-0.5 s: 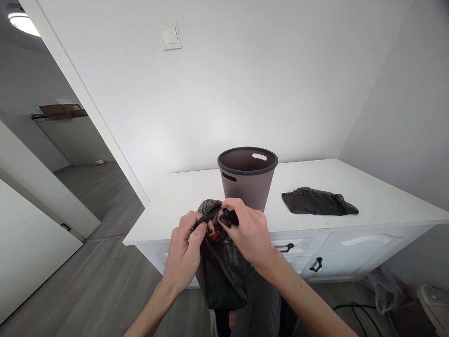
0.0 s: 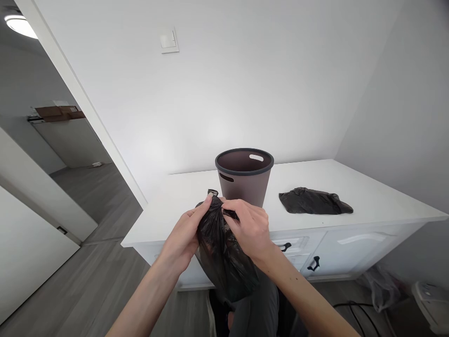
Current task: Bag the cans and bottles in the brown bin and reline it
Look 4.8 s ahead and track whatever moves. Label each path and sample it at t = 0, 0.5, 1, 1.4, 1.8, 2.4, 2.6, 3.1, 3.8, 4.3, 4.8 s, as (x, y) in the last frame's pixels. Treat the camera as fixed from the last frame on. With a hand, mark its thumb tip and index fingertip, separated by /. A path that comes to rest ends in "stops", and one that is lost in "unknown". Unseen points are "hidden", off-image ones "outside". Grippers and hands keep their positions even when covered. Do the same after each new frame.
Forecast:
filled black trash bag: (223, 251) (222, 250) (219, 255) (206, 256) (237, 269) (303, 169) (300, 164) (298, 170) stops
black bin liner: (315, 201) (315, 201) (315, 201) (315, 201) (315, 201) (315, 201) (315, 201) (315, 201) (307, 198) (303, 198) (293, 216)
left hand: (213, 197)/(225, 208) (204, 195)/(211, 197) (184, 209)/(189, 214) (202, 210)/(209, 214) (177, 200)/(190, 195) (212, 203)/(212, 208) (212, 205)/(213, 212) (213, 206)/(213, 213) (217, 204)/(214, 211) (216, 205)/(214, 211) (216, 209)/(216, 216)
right hand: (227, 209)/(220, 214) (230, 221)/(216, 201) (255, 248)/(246, 230) (207, 249)/(205, 242) (257, 237)/(263, 251) (315, 152)/(318, 158) (305, 153)/(305, 155) (294, 172)/(299, 168) (286, 202)/(293, 193) (285, 204)/(286, 196) (280, 224)/(273, 216)

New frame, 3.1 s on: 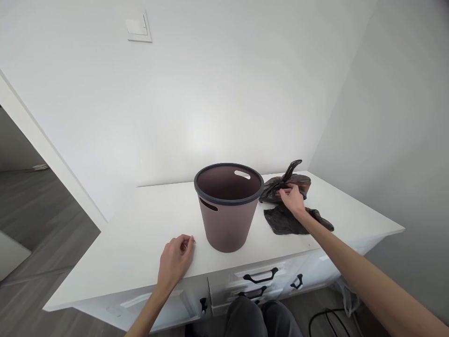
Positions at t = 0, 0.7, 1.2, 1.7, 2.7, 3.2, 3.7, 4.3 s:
black bin liner: (291, 221) (296, 222) (292, 222) (287, 250) (236, 320) outside outside outside
left hand: (193, 238)/(193, 247) (198, 236)/(195, 243) (197, 237)/(194, 244) (196, 246)/(196, 253) (232, 294)/(222, 296) (245, 301)/(231, 277) (228, 310)/(217, 268) (197, 274)/(203, 262)
right hand: (281, 191)/(285, 186) (274, 225)/(280, 214) (274, 228)/(274, 218) (274, 259)/(263, 247) (287, 315)/(280, 292) (292, 294)/(284, 304) (303, 303)/(294, 315) outside

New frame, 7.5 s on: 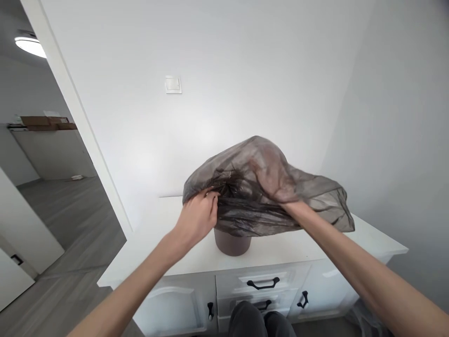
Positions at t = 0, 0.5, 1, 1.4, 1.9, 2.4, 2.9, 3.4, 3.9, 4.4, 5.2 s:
black bin liner: (263, 190) (249, 212) (237, 207) (237, 203) (233, 204) (233, 209) (229, 205) (265, 212) (321, 205) (326, 208) (326, 208)
brown plastic bin: (233, 240) (233, 240) (233, 240) (233, 240) (233, 240) (233, 240) (231, 219) (268, 224) (319, 219) stops
left hand: (215, 197)/(220, 197) (209, 216)/(212, 208) (204, 221)/(206, 218) (204, 196)/(206, 206) (201, 211)/(205, 209) (209, 250)/(217, 241) (191, 237)/(187, 231) (189, 239)/(187, 235) (190, 239)/(188, 237) (191, 239)/(190, 238) (195, 237)/(193, 236)

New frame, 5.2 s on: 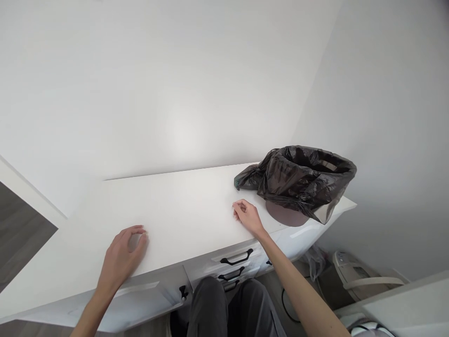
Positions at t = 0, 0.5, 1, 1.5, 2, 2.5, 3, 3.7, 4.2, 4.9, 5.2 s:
filled black trash bag: (249, 178) (249, 178) (249, 178) (249, 178) (249, 178) (249, 178) (249, 178) (242, 180) (204, 211) (199, 238) (197, 238)
left hand: (145, 236)/(144, 235) (144, 235)/(144, 234) (143, 236)/(144, 234) (143, 236)/(143, 234) (143, 236)/(144, 234) (143, 236)/(143, 234) (143, 238)/(143, 236) (142, 239)/(143, 238) (142, 240)/(143, 239) (198, 231)/(214, 222) (201, 227)/(212, 222)
right hand: (233, 203)/(234, 210) (233, 202)/(234, 209) (233, 203)/(234, 210) (233, 203)/(235, 210) (233, 204)/(235, 210) (233, 204)/(234, 210) (240, 201)/(239, 191) (238, 191)/(237, 186) (206, 221)/(212, 216) (211, 234)/(212, 232) (214, 235)/(215, 236)

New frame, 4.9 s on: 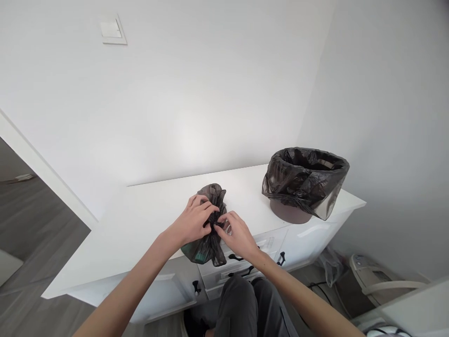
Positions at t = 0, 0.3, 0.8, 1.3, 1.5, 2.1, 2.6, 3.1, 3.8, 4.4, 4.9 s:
filled black trash bag: (208, 227) (206, 227) (206, 223) (203, 225) (204, 224) (197, 226) (201, 224) (198, 239) (199, 239) (207, 232) (207, 223)
left hand: (207, 222)/(220, 215) (209, 219)/(218, 216) (192, 210)/(194, 211) (191, 209)/(193, 210) (179, 208)/(180, 207) (165, 207)/(163, 206) (193, 247)/(202, 238) (177, 256)/(178, 243) (207, 292)/(219, 290) (199, 221)/(198, 222) (202, 215)/(198, 216)
right hand: (218, 226)/(219, 224) (220, 227)/(222, 228) (232, 227)/(232, 230) (228, 228)/(229, 232) (238, 229)/(240, 231) (233, 249)/(225, 239) (212, 245)/(203, 233) (217, 236)/(214, 231) (235, 216)/(237, 219) (241, 216)/(245, 220) (239, 211)/(243, 218)

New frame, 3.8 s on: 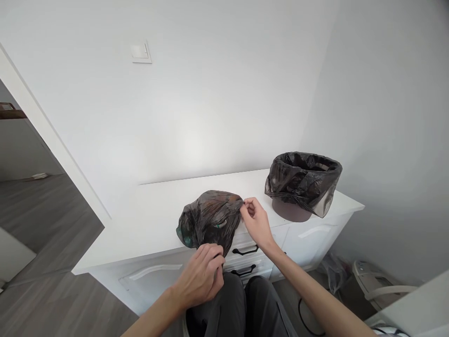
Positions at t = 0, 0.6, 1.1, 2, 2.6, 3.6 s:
filled black trash bag: (210, 220) (215, 219) (214, 215) (200, 231) (196, 229) (194, 228)
orange soda can: hidden (211, 209) (210, 206) (150, 206) (131, 212) hidden
left hand: (215, 266)/(226, 264) (208, 211)/(207, 213) (210, 208)/(206, 209) (133, 210)/(136, 205) (131, 207)/(122, 202) unknown
right hand: (240, 205)/(242, 209) (245, 207)/(248, 212) (243, 205)/(247, 213) (239, 210)/(243, 217) stops

